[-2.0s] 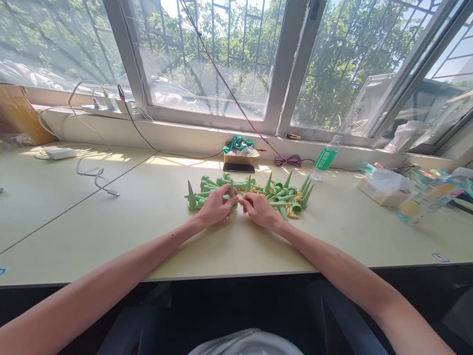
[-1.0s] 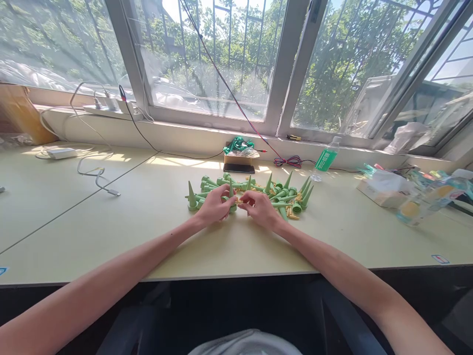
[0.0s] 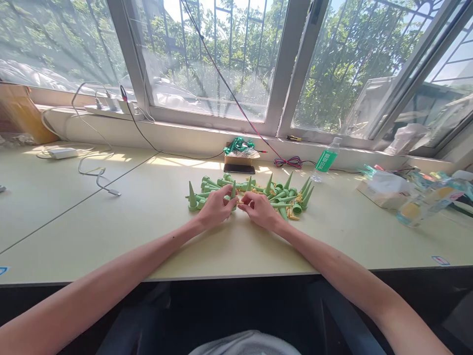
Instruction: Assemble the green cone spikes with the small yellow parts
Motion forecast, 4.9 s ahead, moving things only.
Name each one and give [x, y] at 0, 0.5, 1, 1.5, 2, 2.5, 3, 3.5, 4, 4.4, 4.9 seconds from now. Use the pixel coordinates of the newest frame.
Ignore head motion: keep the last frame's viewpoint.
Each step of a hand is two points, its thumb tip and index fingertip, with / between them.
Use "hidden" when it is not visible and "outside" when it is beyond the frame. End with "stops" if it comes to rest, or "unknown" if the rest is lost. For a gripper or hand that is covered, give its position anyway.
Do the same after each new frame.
green cone spike: [234, 194] [235, 194] [235, 194] [235, 196] [236, 197] [236, 197] [236, 197] [234, 195] [235, 200] [235, 201] [235, 204]
small yellow part: [239, 203] [240, 202] [239, 204] [240, 204] [240, 205] [240, 202] [240, 201] [239, 199] [244, 194] hidden hidden
left hand: [238, 198]/[235, 200] [238, 200]/[236, 200] [239, 198]/[236, 200] [239, 201]/[237, 202] [236, 207]/[239, 203] [236, 208]/[240, 202] [236, 206]/[240, 202] [239, 204]/[240, 199] [244, 202]/[243, 197] [239, 192]/[240, 197] [240, 194]/[239, 201]
right hand: [239, 205]/[243, 208] [241, 203]/[249, 211] [238, 207]/[242, 207] [239, 208]/[246, 210] [240, 207]/[248, 210] [241, 206]/[249, 212] [241, 205]/[248, 214] [239, 202]/[246, 214] [245, 192]/[247, 208] [236, 206]/[244, 211] [237, 212]/[244, 216]

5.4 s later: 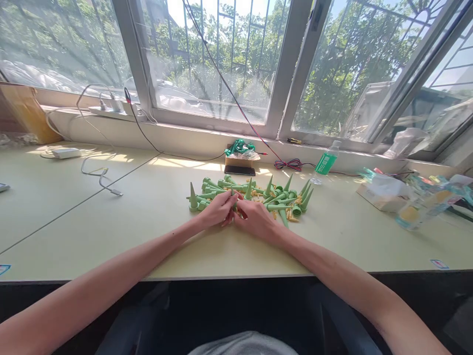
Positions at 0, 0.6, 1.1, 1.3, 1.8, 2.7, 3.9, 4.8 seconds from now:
right hand: [235, 213]/[239, 217] [232, 214]/[242, 216] [234, 214]/[241, 217] [235, 214]/[240, 217] [233, 214]/[239, 217] [239, 208]/[241, 212] [240, 210]/[242, 216] [243, 200]/[247, 206]

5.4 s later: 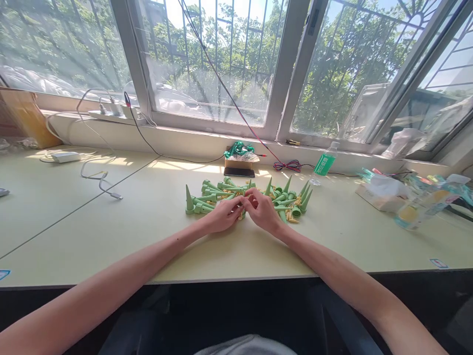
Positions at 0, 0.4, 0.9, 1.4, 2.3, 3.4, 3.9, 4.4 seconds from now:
green cone spike: [242, 210] [242, 210] [252, 206] [253, 203] hidden hidden hidden hidden
small yellow part: [245, 196] [246, 196] [253, 192] [256, 189] [258, 187] hidden hidden hidden
green cone spike: hidden hidden hidden hidden hidden [230, 199] [226, 202] [237, 214]
left hand: [246, 207]/[245, 213] [244, 207]/[246, 213] [240, 199]/[243, 199] [241, 200]/[244, 200] [240, 201]/[242, 203] [229, 215]/[227, 221] [237, 199]/[237, 203] [242, 200]/[241, 197]
right hand: [243, 198]/[244, 200] [244, 198]/[245, 201] [253, 192]/[257, 198] [255, 188]/[256, 194] [257, 186]/[260, 186] [242, 201]/[243, 204] stops

